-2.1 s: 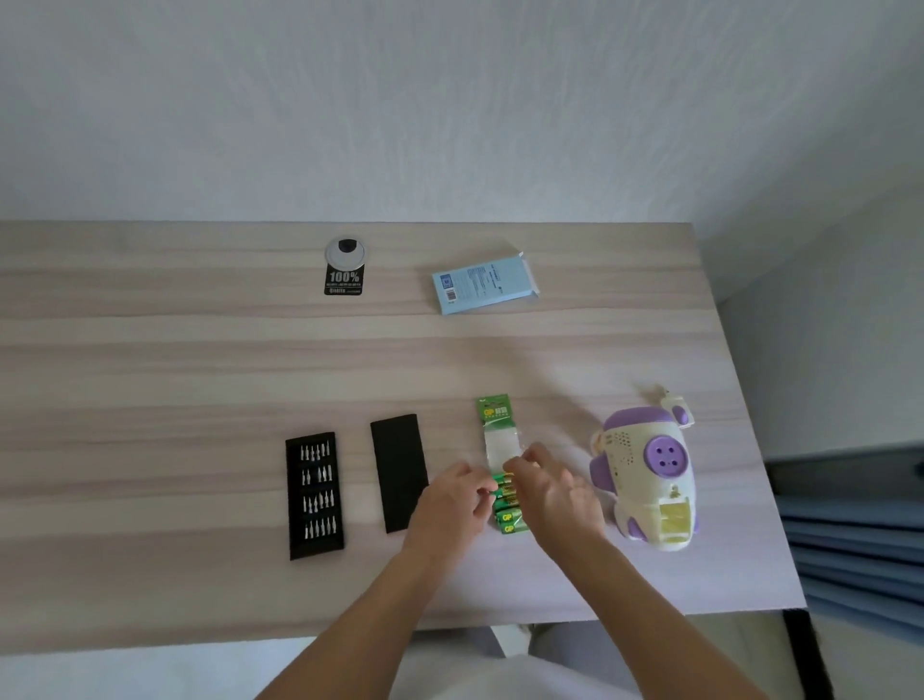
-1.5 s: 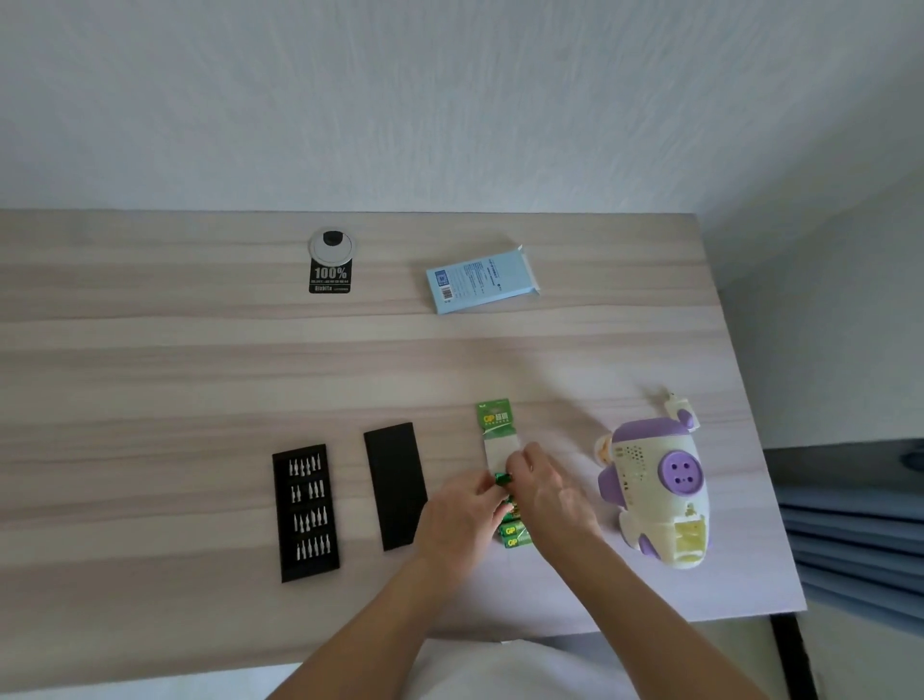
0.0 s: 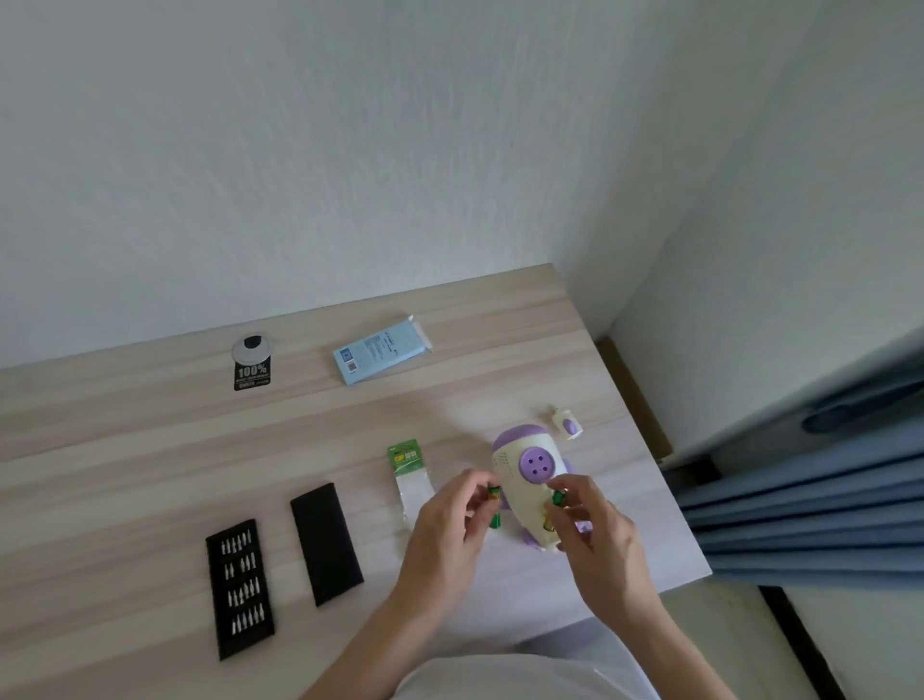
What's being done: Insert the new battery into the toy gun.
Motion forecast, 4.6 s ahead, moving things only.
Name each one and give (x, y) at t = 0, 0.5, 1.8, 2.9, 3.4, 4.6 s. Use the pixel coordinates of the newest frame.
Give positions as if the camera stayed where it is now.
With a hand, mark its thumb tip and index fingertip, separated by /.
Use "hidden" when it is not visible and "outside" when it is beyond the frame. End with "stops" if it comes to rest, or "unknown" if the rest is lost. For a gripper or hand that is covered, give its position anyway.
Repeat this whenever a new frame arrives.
green battery: (494, 494) (546, 502) (546, 514) hidden (547, 511) (547, 511)
green battery: (559, 499) (586, 492) (559, 511) hidden (557, 507) (557, 507)
left hand: (496, 505)/(503, 490) (546, 516)/(544, 500) (549, 522)/(545, 517) (544, 551)/(546, 517) (538, 565)/(549, 515) (413, 558)/(415, 545)
right hand: (554, 513)/(549, 493) (584, 507)/(597, 499) (565, 522)/(561, 509) (598, 542)/(562, 513) (601, 543)/(572, 515) (444, 537)/(428, 526)

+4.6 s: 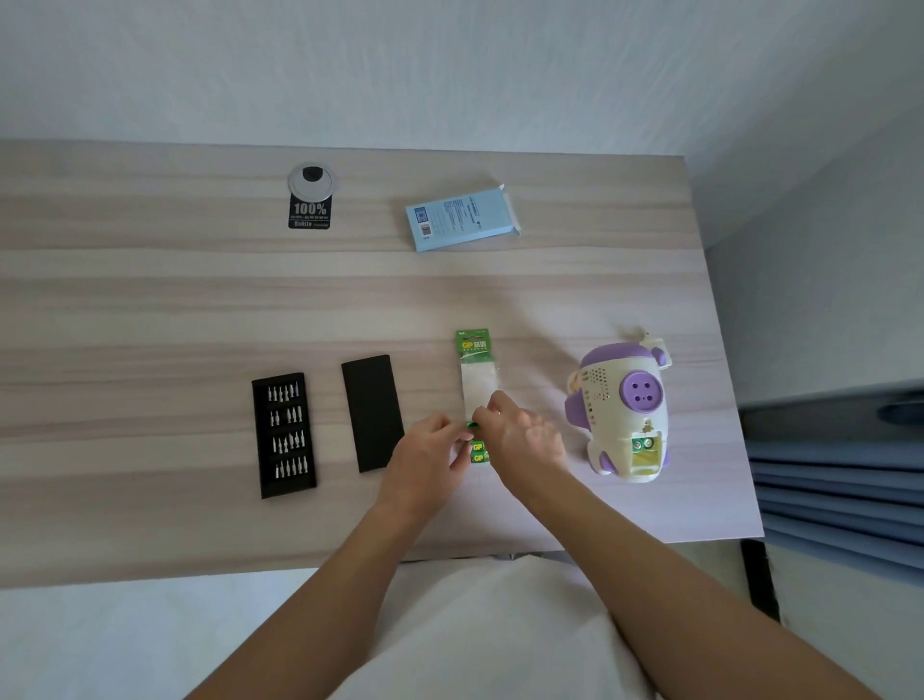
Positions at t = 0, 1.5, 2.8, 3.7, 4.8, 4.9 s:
green battery: (475, 443) (560, 432) (656, 469) (648, 463) hidden hidden
green battery: (476, 426) (684, 481) (709, 475) (668, 464) hidden hidden
left hand: (467, 450)/(470, 438) (576, 442)/(582, 432) (662, 484)/(658, 466) (654, 477)/(651, 463) (634, 487)/(647, 459) (631, 484)/(650, 451)
right hand: (503, 438)/(488, 423) (666, 486)/(677, 474) (716, 486)/(725, 475) (672, 476)/(673, 461) (691, 485)/(667, 464) (693, 484)/(666, 456)

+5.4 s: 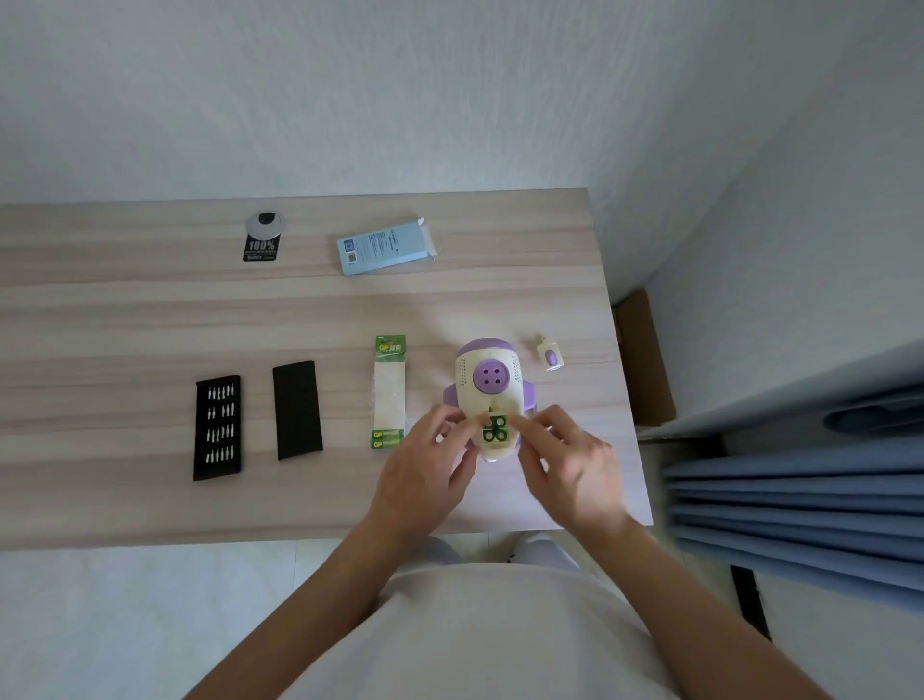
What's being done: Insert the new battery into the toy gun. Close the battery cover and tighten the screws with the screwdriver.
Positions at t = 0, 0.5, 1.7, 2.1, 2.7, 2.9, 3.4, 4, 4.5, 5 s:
white and purple battery cover: (550, 354) (549, 355) (531, 396) (511, 415) (500, 429) stops
left hand: (472, 446)/(480, 423) (509, 451)/(469, 354) (507, 450)/(470, 369) (501, 450)/(465, 371) (503, 448)/(465, 369) (503, 447)/(465, 369) (501, 447)/(466, 368) (500, 449)/(466, 369) (498, 450)/(465, 369) (485, 425)/(474, 397)
right hand: (534, 435)/(518, 425) (551, 351)/(564, 352) (534, 390)/(532, 384) (516, 414)/(512, 397) (503, 420)/(495, 409) (501, 420)/(492, 411) (503, 419)/(496, 407) (495, 418)/(491, 405) (494, 419)/(489, 404) (532, 414)/(546, 395)

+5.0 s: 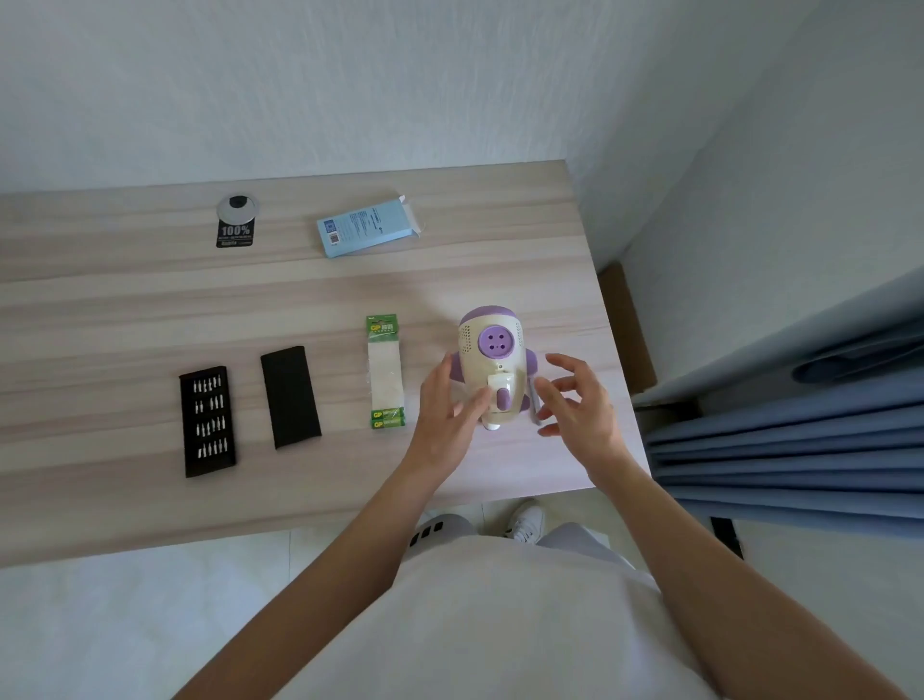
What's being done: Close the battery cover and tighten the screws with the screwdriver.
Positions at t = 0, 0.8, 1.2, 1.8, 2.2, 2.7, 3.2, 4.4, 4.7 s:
left hand: (492, 391)/(476, 366) (504, 370)/(489, 351) (496, 374)/(481, 350) (494, 385)/(479, 354) (496, 383)/(481, 352) (516, 381)/(493, 348) (502, 378)/(480, 348) (494, 362)/(477, 344) (422, 380)/(419, 374)
right hand: (536, 378)/(547, 359) (512, 365)/(531, 358) (496, 381)/(524, 357) (502, 383)/(530, 353) (505, 380)/(527, 354) (513, 370)/(525, 357) (510, 371)/(526, 356) (549, 354)/(552, 351) (542, 379)/(551, 378)

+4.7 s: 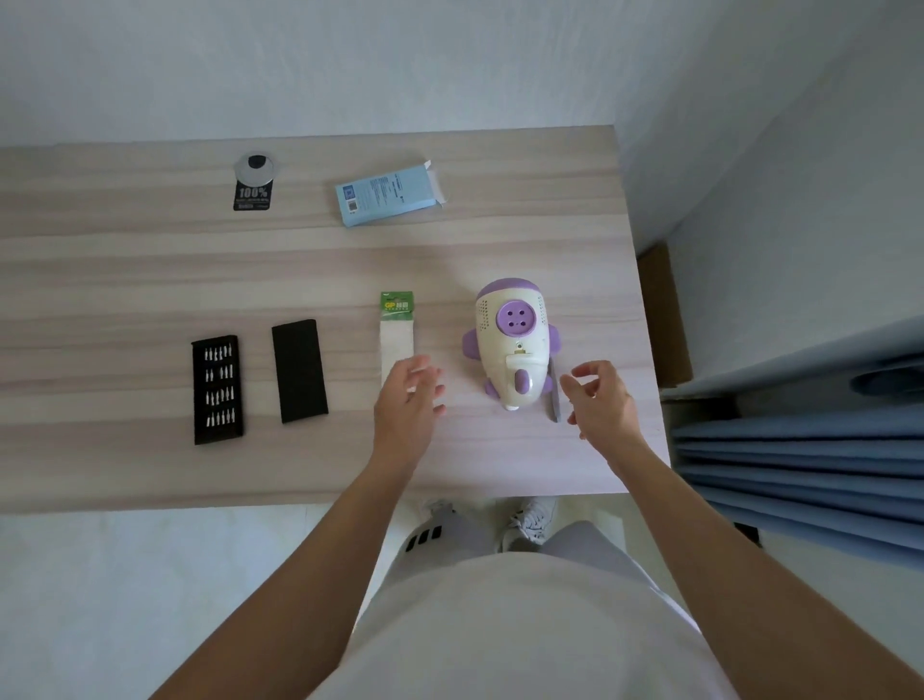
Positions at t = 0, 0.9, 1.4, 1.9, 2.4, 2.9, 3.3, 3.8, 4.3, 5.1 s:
silver screwdriver: (554, 394) hidden hidden hidden (571, 378) (590, 393) (603, 388) (601, 397) (602, 394) (572, 345)
green and white battery pack: (396, 346) (396, 346) (385, 325) stops
left hand: (431, 368)/(429, 361) (434, 397)/(429, 394) (438, 396)/(433, 394) (433, 389)/(432, 393) (428, 379)/(433, 372) (456, 357)/(459, 365) (479, 363)/(485, 367) (495, 355)/(502, 357) (499, 346)/(507, 349) (502, 348)/(512, 341)
right hand: (563, 374)/(574, 373) (550, 395)/(565, 395) (547, 395)/(564, 397) (549, 392)/(567, 395) (575, 391)/(581, 406) (606, 398)/(598, 405) (618, 384)/(611, 391) (608, 394)/(600, 401) (606, 388)/(599, 395) (566, 343)/(567, 350)

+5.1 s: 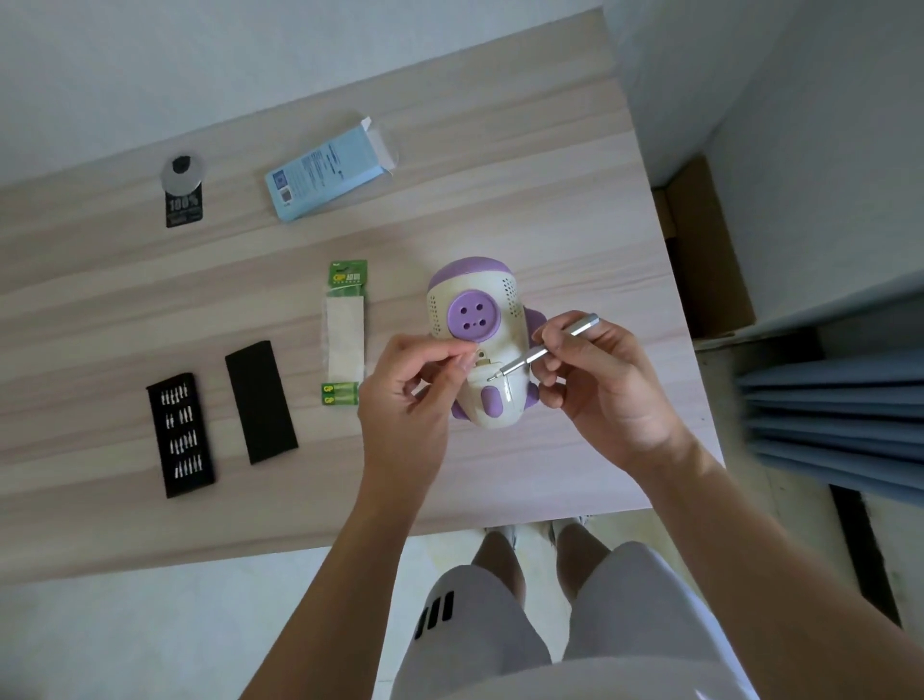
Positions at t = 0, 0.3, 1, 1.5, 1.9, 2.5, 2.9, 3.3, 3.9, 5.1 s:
white and purple toy gun: (479, 339) (479, 339) (479, 339) (479, 339) (479, 339) (479, 339) (479, 339) (479, 339) (477, 343) (500, 338)
silver screwdriver: (541, 349) (540, 345) (539, 340) (540, 338) (540, 339) (538, 338) (539, 337) (540, 340) (565, 350) (517, 360)
tiny metal screw: (475, 354) (482, 354) (486, 358) (483, 357) (480, 359) (486, 362) (488, 361) (481, 360) (491, 344) (467, 355)
left hand: (458, 359)/(467, 349) (463, 359)/(474, 345) (470, 358)/(474, 343) (471, 359)/(473, 347) (469, 362)/(473, 346) (475, 348)/(455, 346) (476, 349)/(456, 347) (466, 347)/(457, 343) (458, 366)/(449, 295) (490, 364)/(472, 290)
right hand: (542, 341)/(545, 350) (537, 340)/(547, 350) (540, 338)/(541, 341) (539, 333)/(543, 338) (539, 334)/(541, 340) (539, 332)/(538, 337) (540, 330)/(537, 339) (538, 330)/(542, 338) (563, 344)/(572, 353) (510, 357)/(523, 371)

